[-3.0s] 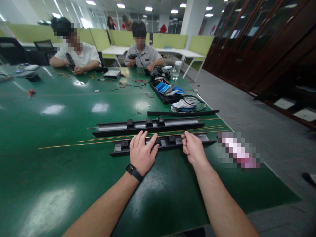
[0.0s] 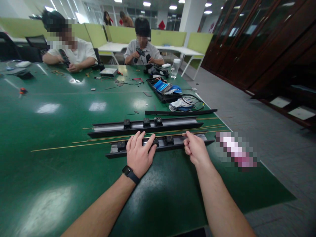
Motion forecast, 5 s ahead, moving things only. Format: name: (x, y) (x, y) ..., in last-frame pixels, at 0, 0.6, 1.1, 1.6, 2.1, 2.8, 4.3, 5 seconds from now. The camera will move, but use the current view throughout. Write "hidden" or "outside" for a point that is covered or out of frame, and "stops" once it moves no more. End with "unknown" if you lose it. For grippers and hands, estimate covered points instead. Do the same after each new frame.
long thin brass rod: (121, 140) (124, 140) (127, 140) (127, 140) (128, 139) (129, 139) (132, 140) (137, 139)

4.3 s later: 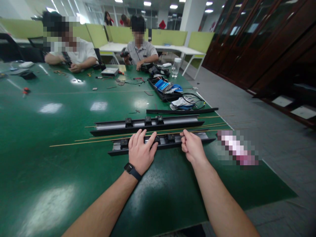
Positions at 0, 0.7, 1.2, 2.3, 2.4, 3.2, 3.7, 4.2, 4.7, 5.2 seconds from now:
long thin brass rod: (134, 138) (139, 137) stops

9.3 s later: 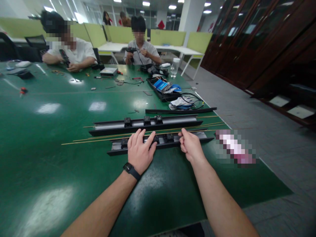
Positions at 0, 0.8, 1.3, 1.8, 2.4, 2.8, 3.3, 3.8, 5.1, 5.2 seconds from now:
long thin brass rod: (145, 136) (147, 135) (148, 135) (150, 135) (151, 135) (151, 135) (152, 135) stops

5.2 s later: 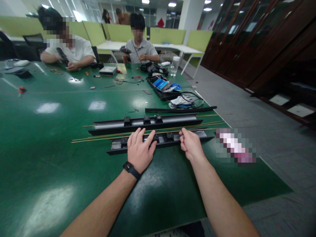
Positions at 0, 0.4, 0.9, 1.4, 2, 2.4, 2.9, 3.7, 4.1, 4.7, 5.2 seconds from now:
long thin brass rod: (154, 134) (155, 133) (157, 133) (158, 133) (161, 133) (161, 133) (163, 133) (166, 133) (168, 132) stops

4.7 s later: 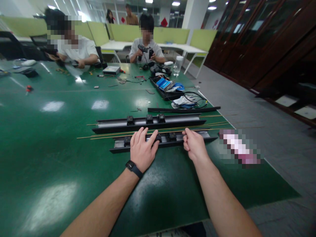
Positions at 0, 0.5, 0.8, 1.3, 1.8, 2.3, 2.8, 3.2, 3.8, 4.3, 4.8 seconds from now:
long thin brass rod: (172, 132) (172, 132) (173, 132) (174, 132) (175, 132) (176, 132) (177, 132) (178, 132) (180, 132) (181, 131) (184, 131)

